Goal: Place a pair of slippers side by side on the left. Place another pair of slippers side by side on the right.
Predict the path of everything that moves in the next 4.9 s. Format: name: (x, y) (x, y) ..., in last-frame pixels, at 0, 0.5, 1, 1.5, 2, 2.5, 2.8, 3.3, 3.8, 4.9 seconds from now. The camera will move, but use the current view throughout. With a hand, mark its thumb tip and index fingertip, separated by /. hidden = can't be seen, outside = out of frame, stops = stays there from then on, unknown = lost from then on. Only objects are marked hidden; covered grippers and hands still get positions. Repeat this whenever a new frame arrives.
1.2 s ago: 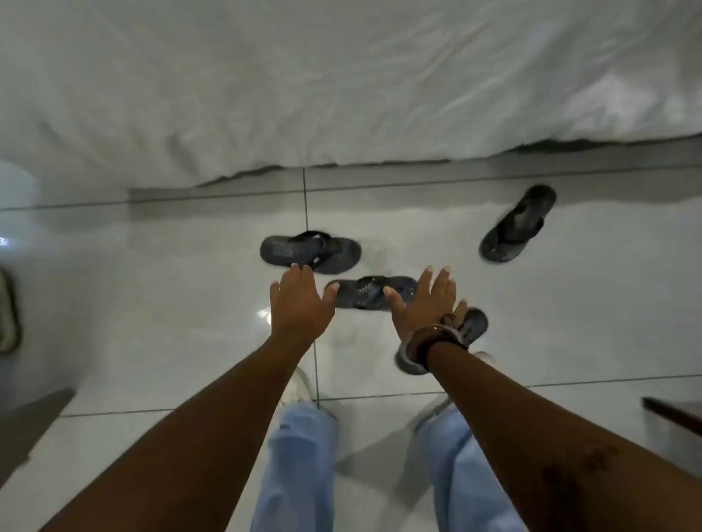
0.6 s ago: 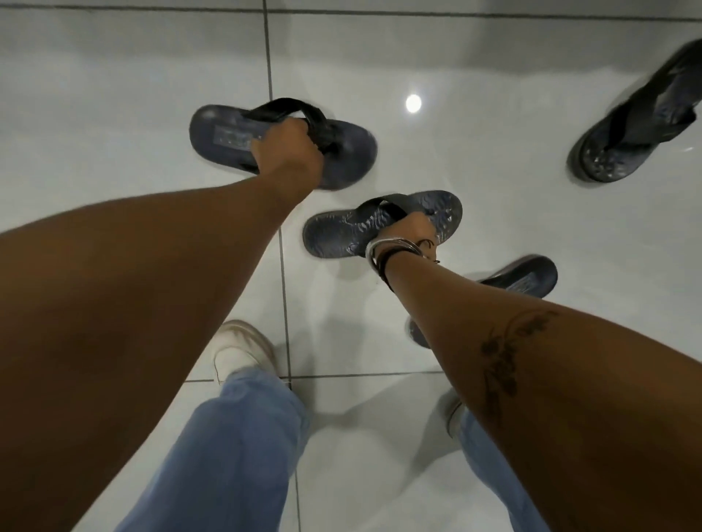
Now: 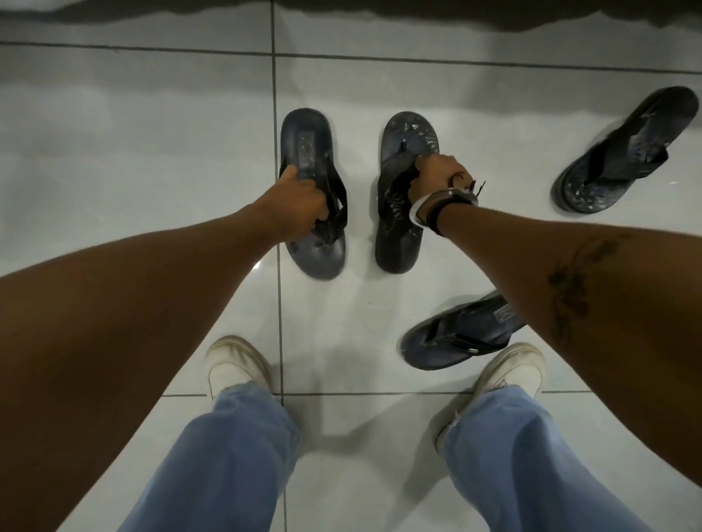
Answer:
black flip-flop with grey label: (313, 194) (317, 195) (324, 196) (334, 195) (341, 198) (360, 196) (315, 200) (333, 201) (498, 198) (498, 198)
black patterned flip-flop: (404, 192) (416, 194) (512, 210) (645, 254) (625, 275) (624, 269) (624, 269) (624, 269) (632, 277) (660, 272)
black flip-flop with grey label: (469, 331) (469, 331) (469, 331) (469, 331) (469, 331) (497, 312) (418, 196) (404, 200) (502, 179) (502, 179)
black patterned flip-flop: (626, 150) (626, 150) (626, 150) (626, 150) (626, 150) (626, 150) (626, 150) (626, 150) (626, 150) (589, 207)
left hand: (309, 218)/(318, 214) (308, 225)/(322, 215) (334, 236)/(336, 213) (407, 249)/(405, 240) (362, 215)/(348, 198) (363, 224)/(355, 227) (323, 227)/(321, 232) (334, 222)/(332, 220) (582, 169)/(604, 146) (588, 226)/(587, 223)
right hand: (421, 181)/(421, 175) (436, 182)/(434, 177) (536, 204)/(531, 201) (671, 258)/(657, 243) (596, 276)/(613, 273) (462, 307)/(466, 299) (401, 223)/(397, 213) (379, 228)/(374, 224) (619, 268)/(628, 246) (684, 272)/(671, 263)

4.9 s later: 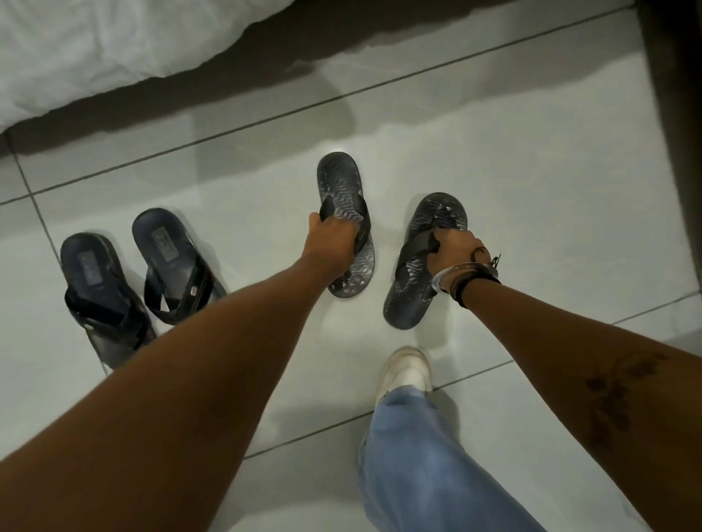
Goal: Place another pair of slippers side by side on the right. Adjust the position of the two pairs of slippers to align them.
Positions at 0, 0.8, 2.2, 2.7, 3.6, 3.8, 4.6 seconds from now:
black flip-flop with grey label: (107, 304) (107, 304) (107, 304) (55, 316) outside outside (15, 280)
black patterned flip-flop: (423, 260) (416, 262) (357, 230) (346, 225) (346, 225) (346, 225) (341, 228)
black flip-flop with grey label: (178, 274) (178, 274) (178, 274) (166, 286) (63, 269) (86, 264) (89, 259)
black patterned flip-flop: (346, 224) (356, 225) (291, 244) (283, 235) (283, 235) (283, 235) (287, 244)
left hand: (351, 241)/(355, 237) (410, 248)/(395, 251) (264, 243)/(268, 248) (155, 290)/(146, 296) (40, 277)/(33, 276) (48, 274)/(40, 274) (239, 293)/(209, 235)
right hand: (440, 254)/(436, 246) (415, 246)/(414, 223) (356, 251)/(364, 235) (226, 262)/(229, 238) (243, 280)/(217, 231) (245, 274)/(219, 233) (296, 234)/(312, 235)

